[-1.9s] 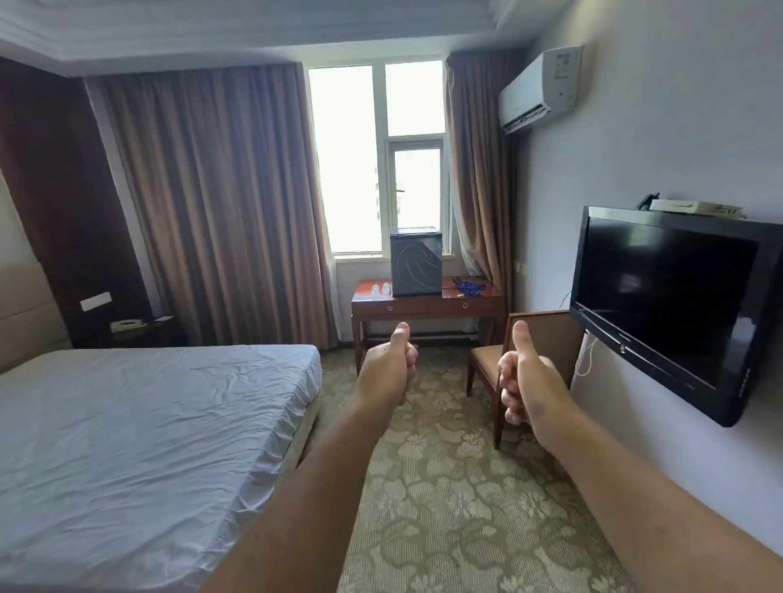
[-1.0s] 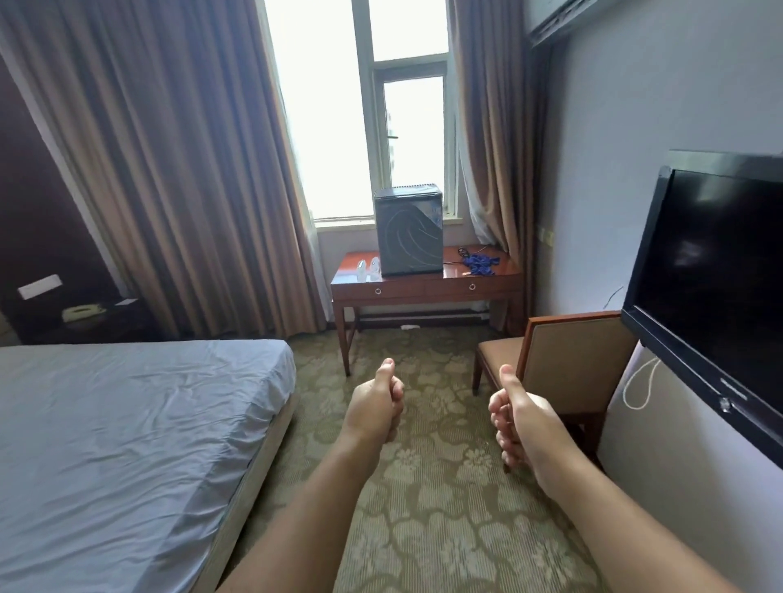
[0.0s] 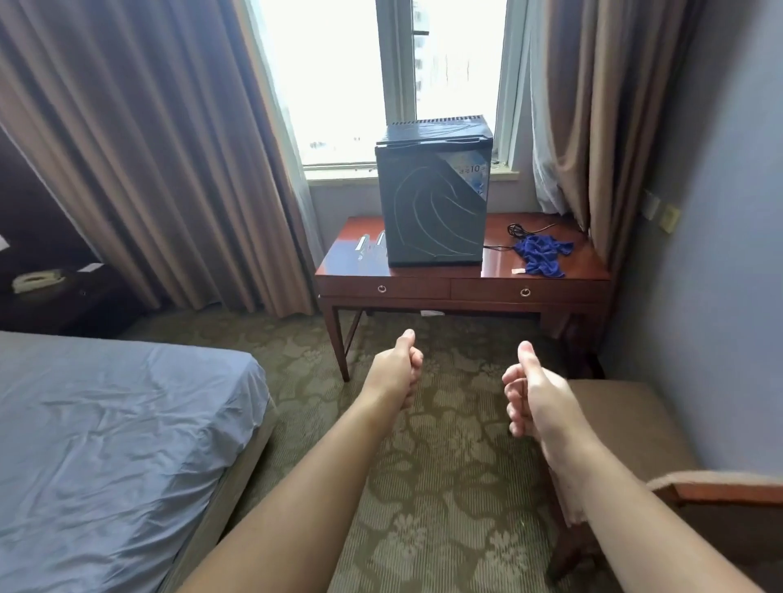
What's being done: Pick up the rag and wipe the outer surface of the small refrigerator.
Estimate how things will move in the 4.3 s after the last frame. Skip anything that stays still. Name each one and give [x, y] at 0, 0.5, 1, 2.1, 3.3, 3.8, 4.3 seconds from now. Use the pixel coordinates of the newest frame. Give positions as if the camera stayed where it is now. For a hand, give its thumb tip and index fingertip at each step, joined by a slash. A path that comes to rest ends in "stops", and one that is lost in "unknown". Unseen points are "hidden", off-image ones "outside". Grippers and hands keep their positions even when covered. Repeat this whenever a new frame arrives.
blue rag: [542, 253] [542, 253] [542, 253] [547, 240] [445, 120] [455, 126] [458, 116]
left hand: [416, 326]/[422, 359] [435, 236]/[442, 251] [459, 203]/[462, 214] [539, 247]/[537, 250] [436, 129]/[425, 120] [450, 127]/[448, 118] [454, 120]/[453, 112]
right hand: [525, 333]/[509, 372] [493, 231]/[485, 258] [510, 208]/[503, 225] [546, 256]/[549, 252] [462, 123]/[466, 113] [454, 129]/[464, 124] [457, 120]/[466, 115]

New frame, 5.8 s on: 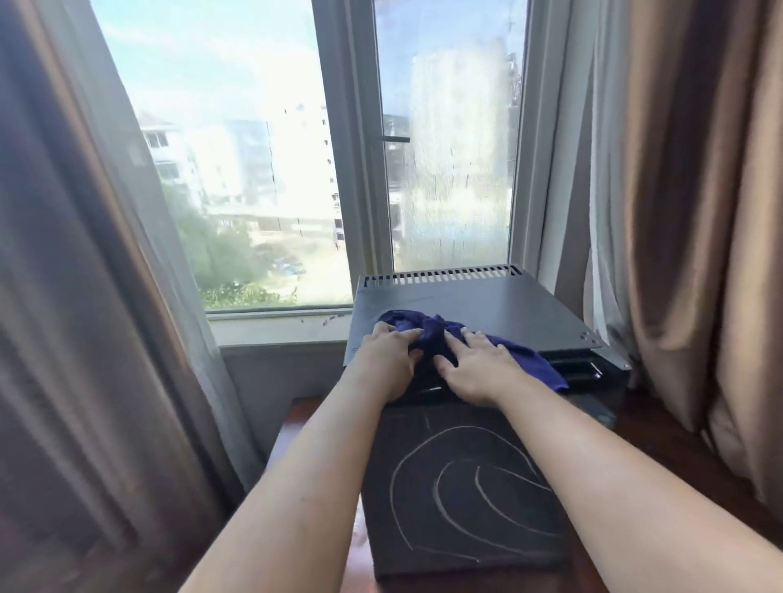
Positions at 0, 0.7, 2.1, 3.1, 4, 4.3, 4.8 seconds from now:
blue rag: [434, 340] [396, 301] [480, 283] [381, 327] [530, 301] [523, 283] [465, 266]
left hand: [418, 347]/[420, 326] [382, 308]/[389, 297] [464, 291]/[473, 280] [357, 333]/[369, 325] [527, 311]/[527, 298] [515, 292]/[516, 283] [448, 273]/[453, 267]
right hand: [433, 354]/[442, 326] [398, 311]/[403, 293] [490, 294]/[493, 277] [382, 340]/[392, 317] [544, 313]/[543, 293] [536, 296]/[538, 279] [474, 276]/[477, 262]

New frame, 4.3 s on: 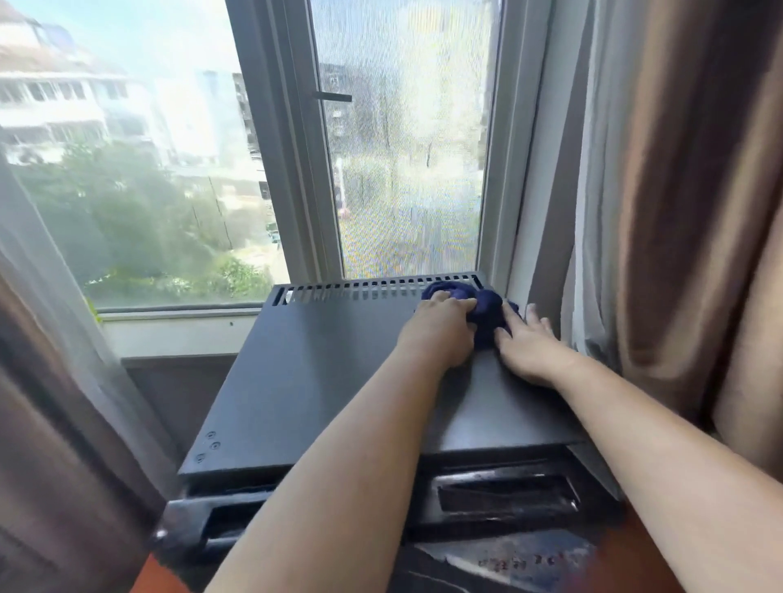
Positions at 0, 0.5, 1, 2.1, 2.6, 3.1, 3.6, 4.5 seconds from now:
blue rag: [482, 309] [411, 276] [303, 284] [421, 441] [469, 336] [449, 267] [451, 299] [445, 478]
left hand: [469, 325]/[472, 309] [386, 288]/[394, 278] [275, 296]/[288, 282] [380, 468]/[407, 431] [437, 358]/[455, 327] [429, 283]/[438, 270] [424, 310]/[430, 304] [382, 503]/[409, 478]
right hand: [498, 328]/[504, 300] [423, 290]/[430, 268] [311, 296]/[318, 275] [442, 470]/[449, 412] [483, 360]/[493, 330] [459, 279]/[467, 263] [467, 317]/[475, 294] [473, 509]/[474, 441]

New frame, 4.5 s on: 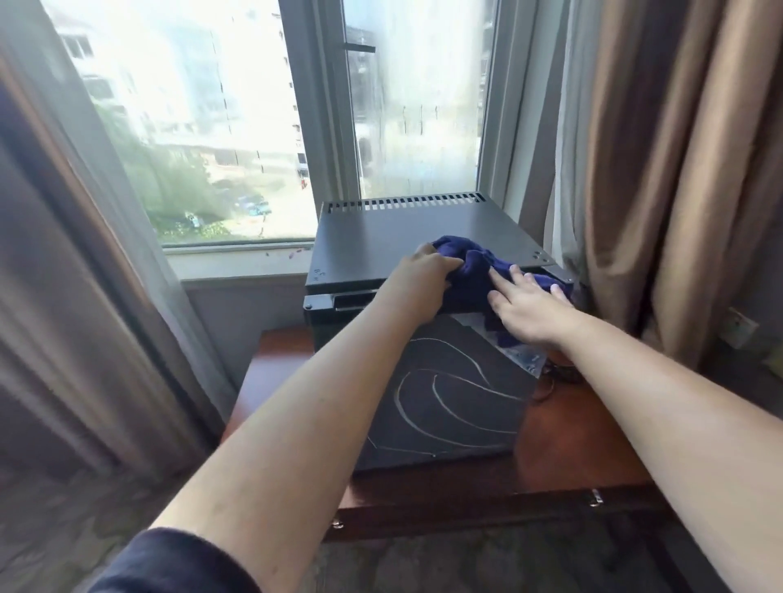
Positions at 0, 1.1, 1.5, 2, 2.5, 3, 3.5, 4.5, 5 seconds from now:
blue rag: [471, 275] [340, 302] [355, 300] [419, 309] [503, 374] [453, 368] [326, 376] [526, 397] [450, 418]
left hand: [438, 281]/[450, 274] [303, 333]/[332, 301] [342, 352]/[345, 299] [421, 373]/[417, 338] [499, 430]/[504, 388] [434, 436]/[439, 388] [319, 439]/[320, 389] [529, 440]/[528, 406] [430, 462]/[437, 426]
right hand: [487, 291]/[486, 266] [347, 338]/[362, 304] [358, 324]/[376, 296] [427, 345]/[453, 315] [506, 397]/[524, 374] [449, 385]/[470, 367] [329, 392]/[347, 376] [537, 406]/[543, 388] [447, 430]/[461, 421]

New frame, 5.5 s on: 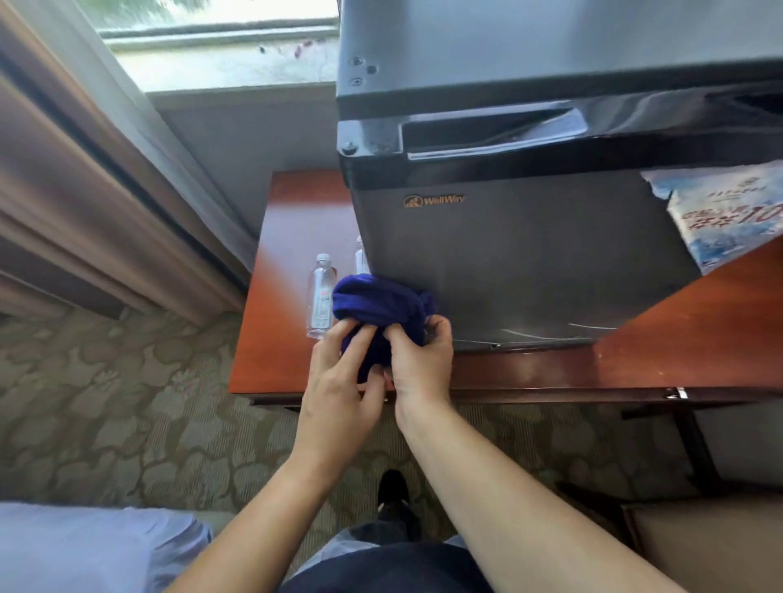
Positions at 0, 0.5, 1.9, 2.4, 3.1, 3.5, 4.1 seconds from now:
blue rag: [380, 311] [510, 300] [422, 346] [494, 343] [605, 347] [527, 355] [406, 358]
left hand: [370, 370]/[369, 321] [514, 359]/[513, 312] [425, 385]/[420, 346] [495, 379]/[491, 341] [604, 379]/[588, 346] [524, 383]/[509, 358] [398, 379]/[399, 368]
right hand: [387, 330]/[408, 323] [531, 316]/[547, 303] [433, 358]/[446, 353] [510, 350]/[519, 339] [613, 351]/[619, 342] [528, 365]/[532, 360] [398, 373]/[405, 367]

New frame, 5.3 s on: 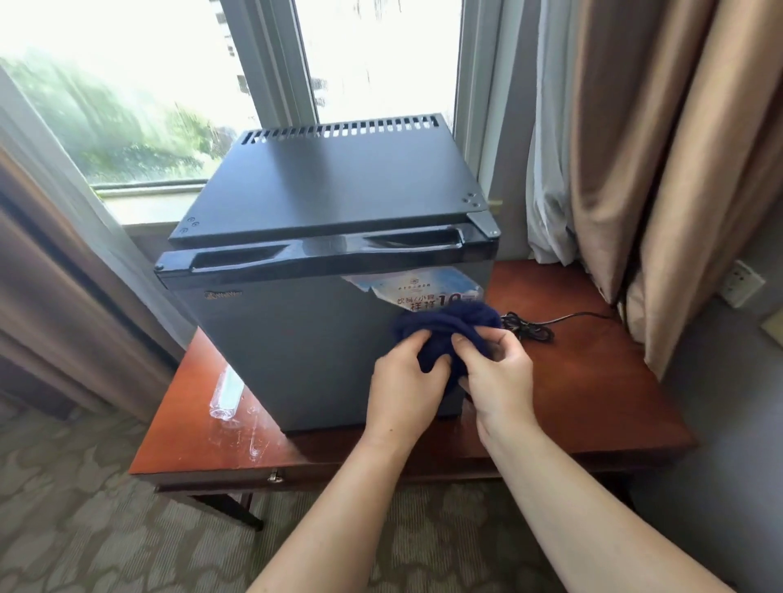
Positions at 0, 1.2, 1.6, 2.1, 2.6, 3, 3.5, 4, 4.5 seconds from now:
blue rag: [448, 330] [409, 230] [470, 196] [472, 167] [488, 195] [507, 229] [480, 225] [454, 154] [460, 161]
left hand: [444, 352]/[440, 328] [402, 199]/[392, 202] [454, 152]/[432, 164] [474, 137]/[449, 113] [488, 167]/[482, 153] [510, 205]/[510, 194] [488, 187]/[487, 181] [458, 132]/[458, 123] [464, 150]/[459, 148]
right hand: [456, 334]/[467, 328] [408, 188]/[393, 165] [461, 144]/[449, 127] [481, 122]/[470, 126] [495, 164]/[483, 172] [525, 216]/[497, 216] [492, 195]/[479, 204] [454, 142]/[453, 157] [458, 159]/[456, 163]

